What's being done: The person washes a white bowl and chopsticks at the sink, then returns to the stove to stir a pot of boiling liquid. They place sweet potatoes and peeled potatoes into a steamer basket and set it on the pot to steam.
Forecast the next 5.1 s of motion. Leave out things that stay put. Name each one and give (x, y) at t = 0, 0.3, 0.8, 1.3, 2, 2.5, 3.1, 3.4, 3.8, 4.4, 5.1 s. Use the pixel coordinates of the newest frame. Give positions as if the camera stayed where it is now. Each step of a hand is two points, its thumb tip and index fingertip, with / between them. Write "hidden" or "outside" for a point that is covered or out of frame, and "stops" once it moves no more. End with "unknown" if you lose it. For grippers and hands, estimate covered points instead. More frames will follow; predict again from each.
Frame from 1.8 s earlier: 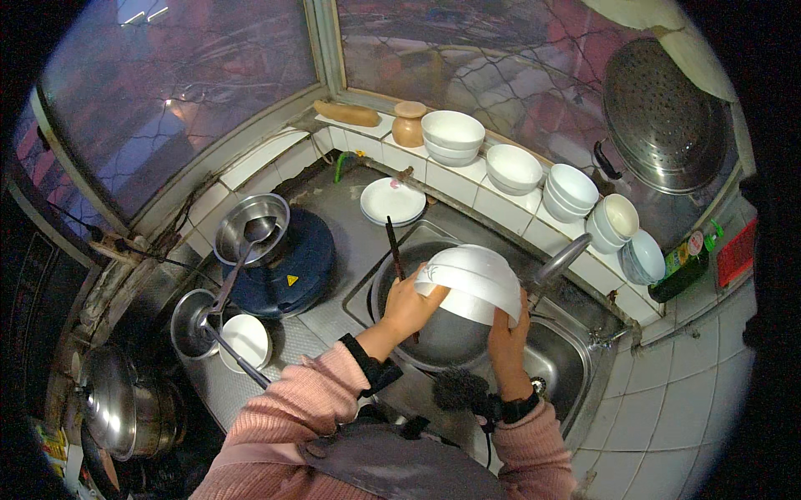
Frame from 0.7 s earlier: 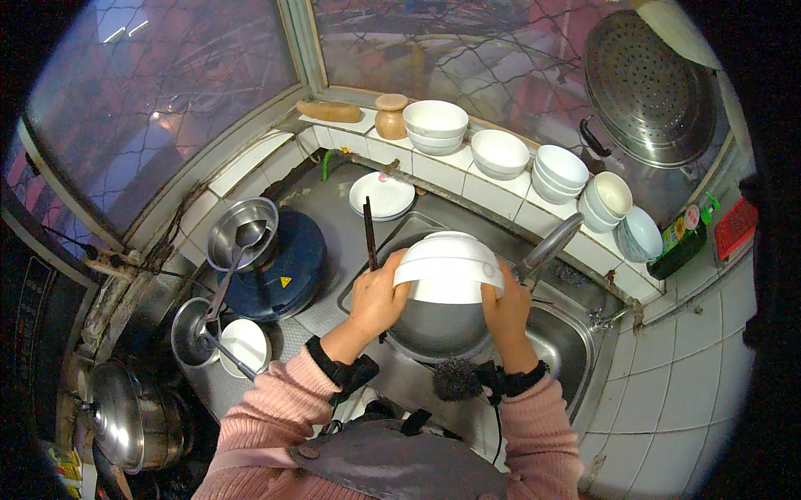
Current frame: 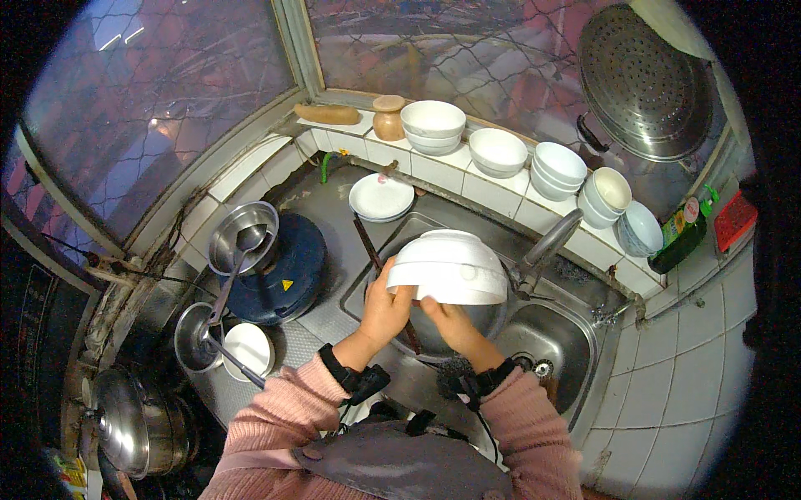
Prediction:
stacked white bowls: (448, 267) (434, 252) (436, 267) (441, 305) (312, 354) (247, 416) stops
dark chopsticks: (383, 278) (370, 268) (362, 261) (370, 279) (296, 423) outside outside (180, 485) (173, 463) (212, 367) (261, 344)
left hand: (410, 274)/(408, 257) (398, 268)/(395, 249) (394, 276)/(396, 246) (413, 301)/(407, 273) (339, 431)/(333, 416) outside/(239, 493) (210, 497)/(212, 489) (187, 491)/(184, 479) (191, 479)/(187, 467) (217, 468)/(206, 448) (227, 469)/(231, 464)
right hand: (421, 303)/(420, 290) (439, 334)/(441, 324) (470, 314)/(490, 277) (480, 307)/(488, 279) (352, 354)/(345, 359) (279, 411)/(287, 421) (272, 449)/(283, 445) (244, 486)/(240, 478) (231, 463)/(240, 468) (244, 403)/(252, 416) (292, 359)/(302, 373)

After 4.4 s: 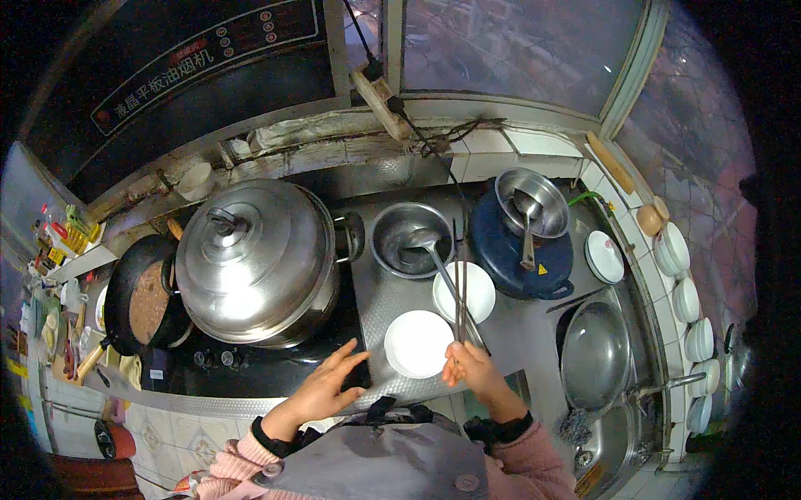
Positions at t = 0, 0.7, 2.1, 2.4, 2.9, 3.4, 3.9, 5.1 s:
dark chopsticks: (459, 290) (480, 295) (475, 288) stops
long steel ladle: (448, 282) (448, 282) (450, 281) (457, 275) (423, 215) (264, 288) (259, 330) (234, 297)
domed steel pot lid: (248, 257) (248, 257) (256, 256) (260, 255) (192, 210) (137, 339) (132, 326) (141, 347)
left hand: (364, 391)/(368, 361) (366, 395)/(366, 388) (234, 240)/(233, 205) (220, 223)/(231, 210) (128, 252)/(126, 240) (133, 372)/(137, 357) (134, 373)/(136, 364) (141, 385)/(145, 372)
right hand: (457, 344)/(446, 358) (494, 328)/(487, 344) (475, 344)/(480, 314) (479, 337)/(486, 309) (456, 348)/(459, 299) (402, 318)/(387, 313) (405, 309)/(395, 289) (213, 342)/(200, 310)

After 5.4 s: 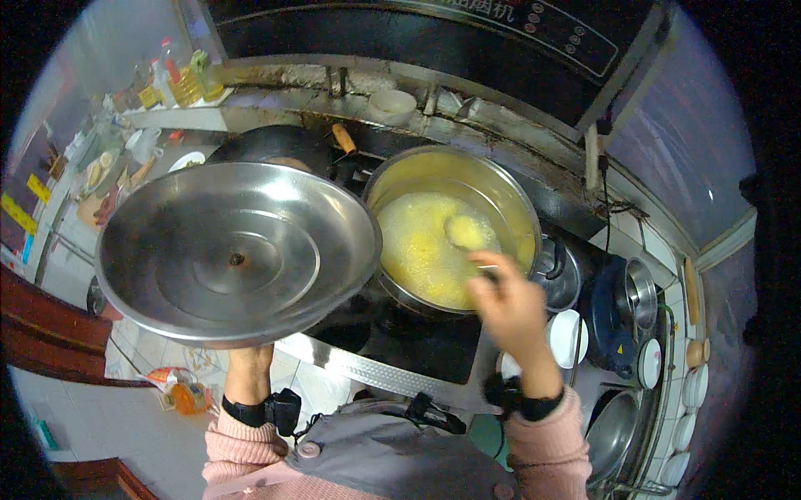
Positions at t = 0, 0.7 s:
long steel ladle: (482, 260) (493, 279)
left hand: (225, 299)/(243, 276) (238, 318)/(248, 298)
right hand: (472, 285)/(476, 261) (538, 305)/(546, 292)

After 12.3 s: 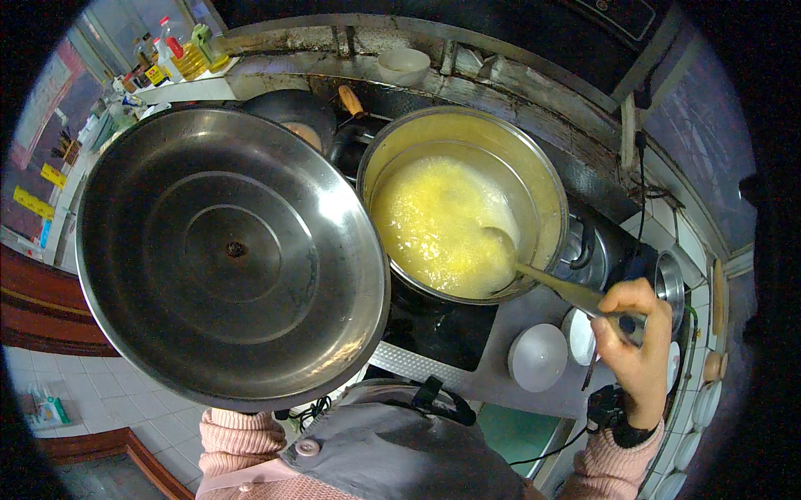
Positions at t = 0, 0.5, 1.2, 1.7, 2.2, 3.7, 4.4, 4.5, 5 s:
long steel ladle: (551, 282) (524, 270) (642, 282) (575, 312) (560, 312) (561, 330) stops
domed steel pot lid: hidden hidden (442, 133) (496, 196) (470, 187) stops
black stove knob: hidden hidden hidden (407, 297) hidden (322, 287) (358, 270) stops
right hand: (597, 323)/(608, 308) (604, 307)/(616, 293) (608, 407)/(608, 411) (546, 363)/(549, 354) (512, 379)/(527, 351) (346, 293)/(355, 265) (364, 277)/(376, 252) (365, 278)/(374, 256) (370, 277)/(378, 259)

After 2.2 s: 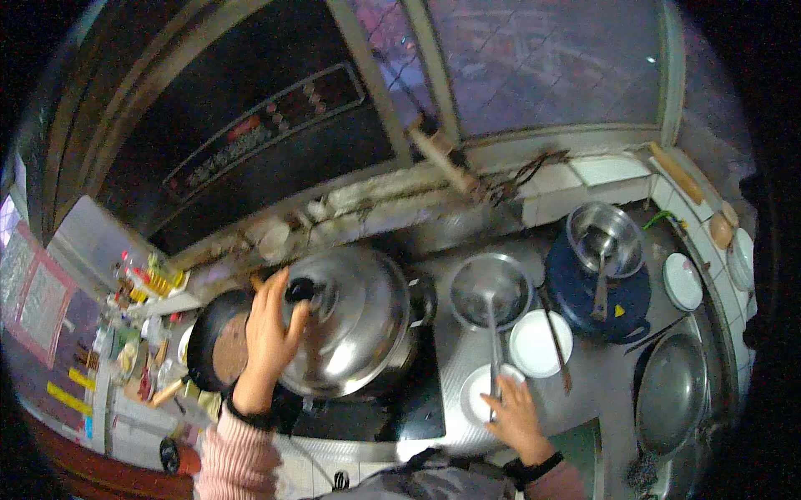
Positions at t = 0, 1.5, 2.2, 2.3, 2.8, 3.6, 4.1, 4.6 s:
black stove knob: hidden (290, 417) (321, 398) (322, 398) (324, 396) (320, 398) (308, 404) (308, 404)
left hand: (303, 306)/(283, 272) outside outside outside/(331, 499) outside/(332, 497) outside/(329, 497) outside/(327, 497) outside/(341, 489)
right hand: (489, 425)/(483, 396) (317, 417)/(316, 396) (330, 401)/(329, 380) (330, 402)/(328, 384) (331, 399)/(331, 385) (333, 398)/(332, 383) (331, 427)/(324, 404) (404, 466)/(405, 440)

